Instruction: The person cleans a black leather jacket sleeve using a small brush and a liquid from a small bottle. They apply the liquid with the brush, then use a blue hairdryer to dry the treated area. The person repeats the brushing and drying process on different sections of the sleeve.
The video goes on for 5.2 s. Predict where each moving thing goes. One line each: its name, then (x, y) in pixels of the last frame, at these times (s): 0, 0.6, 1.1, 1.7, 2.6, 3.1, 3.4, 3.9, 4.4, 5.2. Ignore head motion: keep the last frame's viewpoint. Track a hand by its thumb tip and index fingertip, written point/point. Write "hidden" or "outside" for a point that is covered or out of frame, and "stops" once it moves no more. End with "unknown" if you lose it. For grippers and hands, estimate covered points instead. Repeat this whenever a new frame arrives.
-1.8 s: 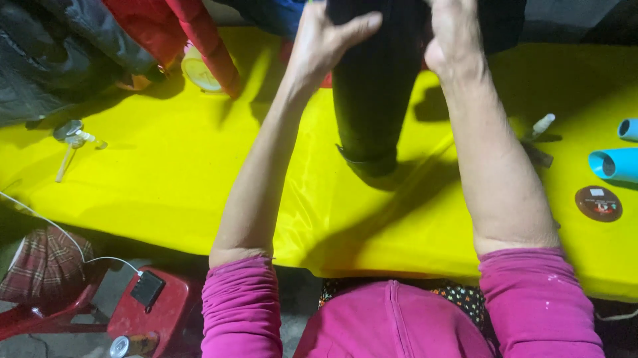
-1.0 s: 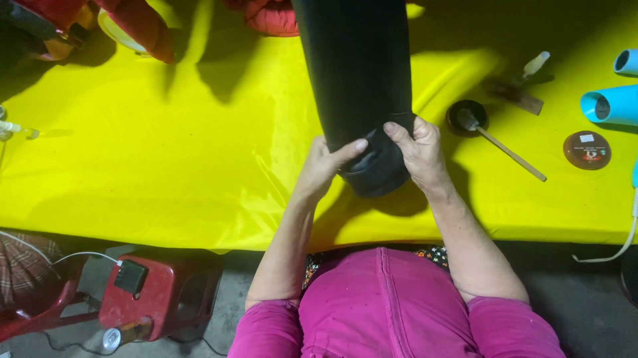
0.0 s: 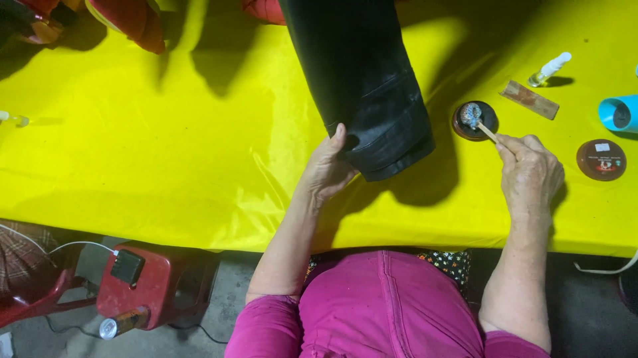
black leather jacket: (357, 85) (350, 83) (354, 86) (342, 83) (361, 84) (358, 86) (346, 74) (352, 84) (345, 92) (348, 87)
small wooden-handled brush: (488, 132) (388, 156) (448, 128) (430, 145) (407, 139) (505, 128) (487, 133) (444, 137) (417, 118) (418, 121)
left hand: (344, 126)/(365, 120) (345, 132)/(368, 133) (359, 164)/(367, 136) (353, 157)/(357, 129) (361, 171)/(369, 142) (357, 155)/(361, 128) (352, 129)/(359, 139) (352, 164)/(351, 149) (338, 170)/(342, 143) (341, 170)/(344, 144)
right hand: (498, 145)/(500, 136) (425, 165)/(405, 158) (473, 144)/(460, 135) (460, 156)/(445, 149) (442, 150)/(427, 141) (522, 147)/(519, 133) (501, 152)/(497, 136) (480, 150)/(467, 141) (451, 132)/(437, 125) (449, 135)/(436, 125)

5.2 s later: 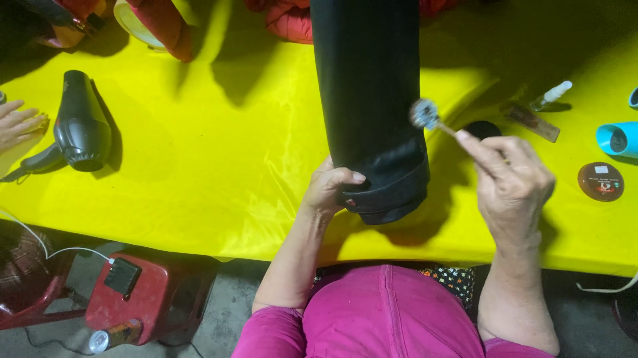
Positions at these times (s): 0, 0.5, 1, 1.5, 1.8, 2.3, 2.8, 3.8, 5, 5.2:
black leather jacket: (369, 99) (374, 96) (373, 101) (363, 101) (369, 105) (356, 99) (353, 96) (385, 106) (377, 60) (387, 60)
small wooden-handled brush: (446, 129) (438, 77) (436, 113) (509, 132) (492, 145) (414, 189) (423, 201) (417, 83) (509, 154) (493, 144)
left hand: (360, 178)/(362, 153) (362, 175)/(364, 152) (360, 173)/(362, 150) (359, 166)/(360, 148) (354, 143)/(368, 145) (340, 126)/(375, 125) (344, 130)/(371, 131) (372, 174)/(373, 145) (367, 56)/(369, 32) (354, 55)/(373, 41)
right hand: (468, 146)/(457, 135) (470, 98)/(449, 88) (463, 128)/(448, 119) (525, 152)/(521, 136) (505, 162)/(502, 149) (445, 199)/(435, 189) (452, 207)/(443, 197) (446, 97)/(430, 93) (521, 172)/(521, 157) (511, 162)/(501, 147)

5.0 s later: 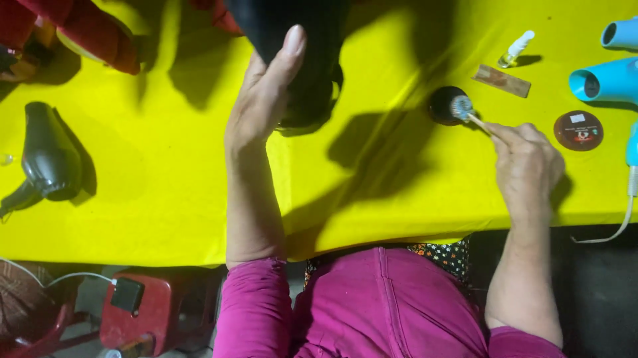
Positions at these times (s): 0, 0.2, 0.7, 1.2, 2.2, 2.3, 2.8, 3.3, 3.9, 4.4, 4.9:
black leather jacket: (311, 50) (322, 49) (310, 19) (316, 25) (313, 68) (315, 64) (340, 47) (338, 44) (324, 77) (318, 76) (312, 73)
small wooden-handled brush: (477, 121) (462, 113) (485, 27) (425, 50) (411, 99) (386, 109) (331, 106) (317, 105) (395, 48) (449, 49) (456, 110)
left hand: (296, 49)/(299, 22) (285, 49)/(305, 30) (261, 46)/(289, 29) (270, 46)/(304, 29) (266, 95)/(300, 78) (272, 101)/(302, 86) (329, 127)/(339, 128) (329, 132)/(338, 133) (299, 133)/(308, 129) (297, 130)/(309, 128) (301, 118)/(310, 120)
right hand: (492, 139)/(489, 124) (482, 130)/(470, 116) (513, 40)/(515, 26) (466, 63)/(446, 51) (433, 117)/(429, 105) (419, 125)/(408, 111) (380, 110)/(353, 102) (371, 112)/(340, 105) (424, 77)/(412, 57) (472, 76)/(463, 57) (471, 124)/(467, 113)

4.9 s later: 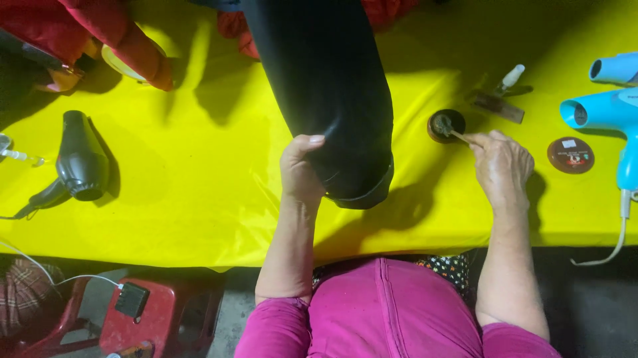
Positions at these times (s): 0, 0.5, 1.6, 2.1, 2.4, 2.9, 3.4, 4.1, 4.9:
black leather jacket: (329, 94) (333, 92) (328, 82) (336, 83) (335, 101) (322, 95) (318, 94) (322, 106) (323, 94)
small wooden-handled brush: (458, 134) (470, 95) (341, 123) (334, 134) (346, 67) (359, 51) (384, 59) (369, 84) (384, 107)
left hand: (317, 132)/(325, 134) (309, 136)/(318, 137) (321, 148)/(332, 135) (330, 149)/(332, 133) (320, 148)/(315, 159) (307, 148)/(309, 156) (303, 148)/(305, 158) (317, 148)/(320, 156) (318, 145)/(324, 146)
right hand: (472, 148)/(468, 138) (490, 112)/(485, 98) (389, 122)/(354, 107) (398, 128)/(350, 119) (397, 74)/(363, 62) (417, 55)/(377, 39) (428, 67)/(403, 51) (429, 87)/(381, 78) (431, 119)/(401, 102)

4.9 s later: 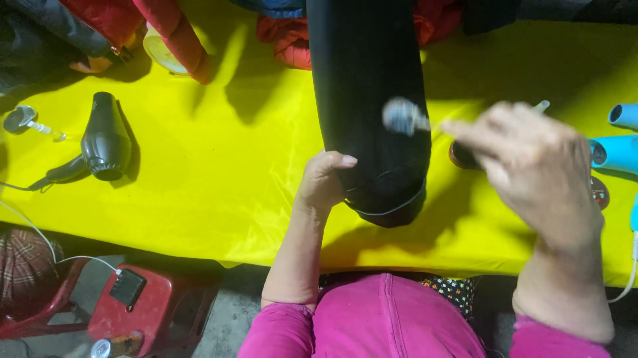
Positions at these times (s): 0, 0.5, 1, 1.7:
small wooden-handled brush: (427, 123) (439, 141) (482, 168) (400, 83)
left hand: (355, 153)/(360, 154) (352, 141)/(363, 136) (361, 141)/(363, 136) (363, 160)/(353, 121)
right hand: (472, 140)/(445, 121) (481, 154)/(459, 133) (497, 179)/(491, 171) (457, 89)/(426, 80)

